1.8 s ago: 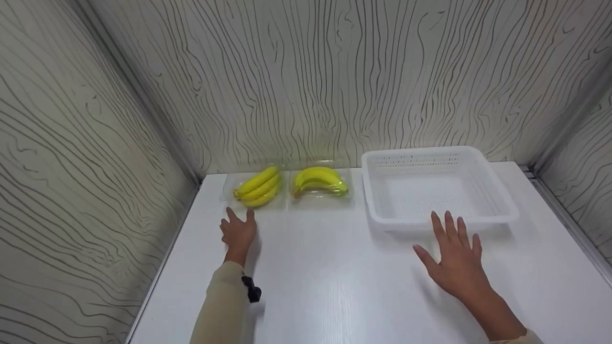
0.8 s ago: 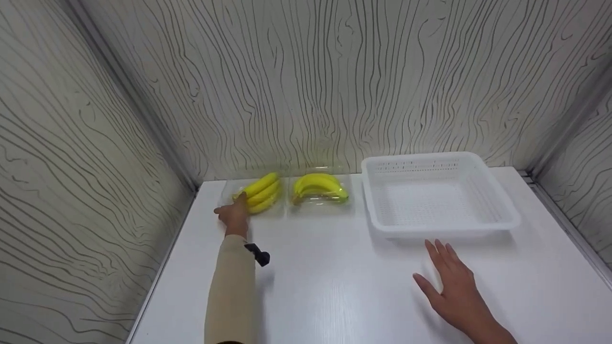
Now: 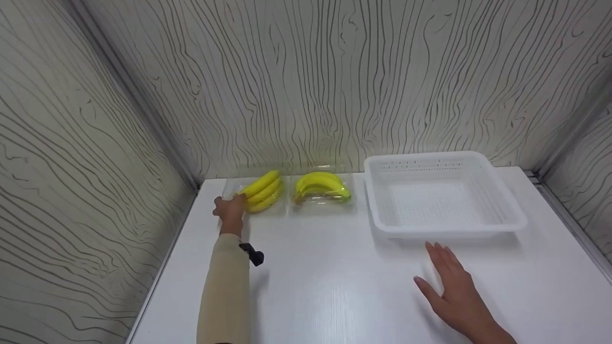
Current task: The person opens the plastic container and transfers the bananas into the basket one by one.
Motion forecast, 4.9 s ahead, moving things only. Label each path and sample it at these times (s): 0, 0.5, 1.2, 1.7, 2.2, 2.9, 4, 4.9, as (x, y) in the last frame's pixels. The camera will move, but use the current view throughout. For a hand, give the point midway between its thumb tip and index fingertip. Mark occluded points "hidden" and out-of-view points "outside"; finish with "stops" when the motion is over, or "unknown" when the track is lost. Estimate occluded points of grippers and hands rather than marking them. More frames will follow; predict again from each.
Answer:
clear plastic clamshell container: (257, 192) (257, 192) (255, 192) (247, 206) (245, 232) (249, 234) (296, 265) (345, 278)
bunch of three yellow bananas: (262, 192) (262, 193) (259, 194) (252, 208) (251, 234) (255, 235) (302, 267) (352, 279)
left hand: (238, 206) (237, 211) (230, 220) (221, 234) (210, 254) (228, 229) (272, 254) (320, 266)
right hand: (426, 268) (425, 269) (424, 270) (423, 272) (424, 278) (420, 281) (381, 279) (382, 269)

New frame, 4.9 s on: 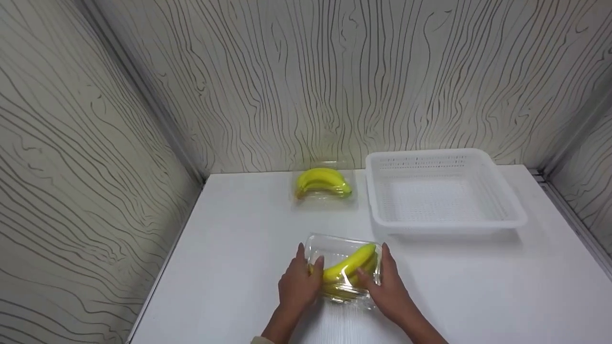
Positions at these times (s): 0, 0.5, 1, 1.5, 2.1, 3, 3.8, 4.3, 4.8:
clear plastic clamshell container: (342, 270) (346, 270) (345, 270) (345, 270) (342, 270) (341, 269) (331, 260) stops
bunch of three yellow bananas: (349, 272) (352, 271) (351, 271) (351, 271) (348, 272) (347, 272) (337, 264) stops
left hand: (319, 259) (322, 259) (322, 260) (322, 261) (318, 269) (320, 281) (309, 275) stops
right hand: (379, 263) (383, 261) (383, 262) (383, 262) (380, 260) (379, 260) (362, 253) (339, 274) (335, 274)

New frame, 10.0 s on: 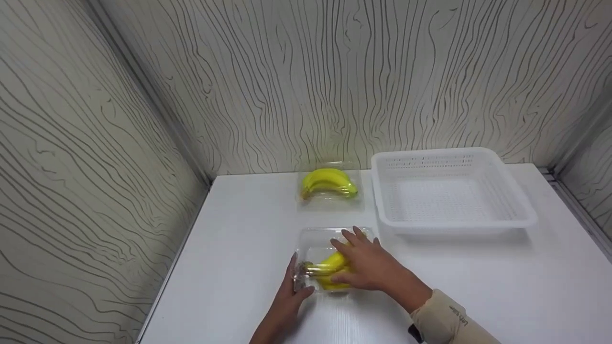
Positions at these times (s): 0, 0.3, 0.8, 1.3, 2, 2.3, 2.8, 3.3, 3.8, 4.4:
clear plastic clamshell container: (338, 260) (338, 260) (338, 259) (338, 259) (338, 258) (337, 257) (338, 253) (339, 246) stops
right hand: (339, 268) (340, 267) (341, 265) (345, 256) (354, 245) (358, 232) (371, 204) (378, 207) (363, 223) (352, 249)

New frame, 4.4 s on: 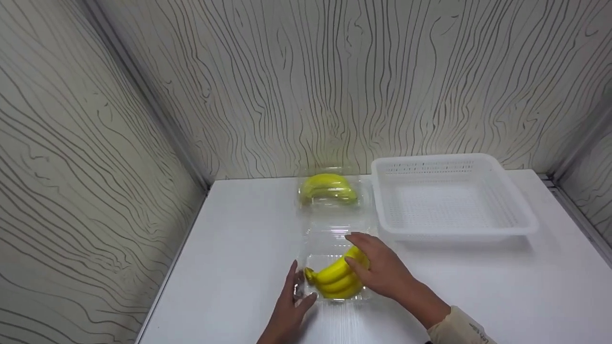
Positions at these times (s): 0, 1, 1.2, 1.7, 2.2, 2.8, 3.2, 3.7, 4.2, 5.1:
bunch of three yellow bananas: (343, 274) (342, 274) (342, 274) (341, 272) (341, 273) (340, 269) (337, 261) (332, 256) (332, 249) (349, 225)
right hand: (353, 256) (345, 279) (343, 280) (342, 280) (344, 279) (345, 277) (344, 269) (339, 263) (340, 255) (358, 234)

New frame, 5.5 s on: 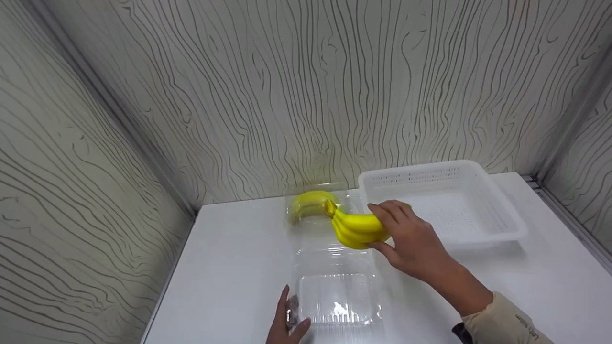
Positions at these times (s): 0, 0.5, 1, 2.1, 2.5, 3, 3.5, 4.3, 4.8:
bunch of three yellow bananas: (364, 227) (407, 217) (422, 215) (402, 216) stops
right hand: (376, 235) (419, 225) (436, 226) (409, 216) (411, 217) (414, 214) (409, 213) (364, 213) (364, 210)

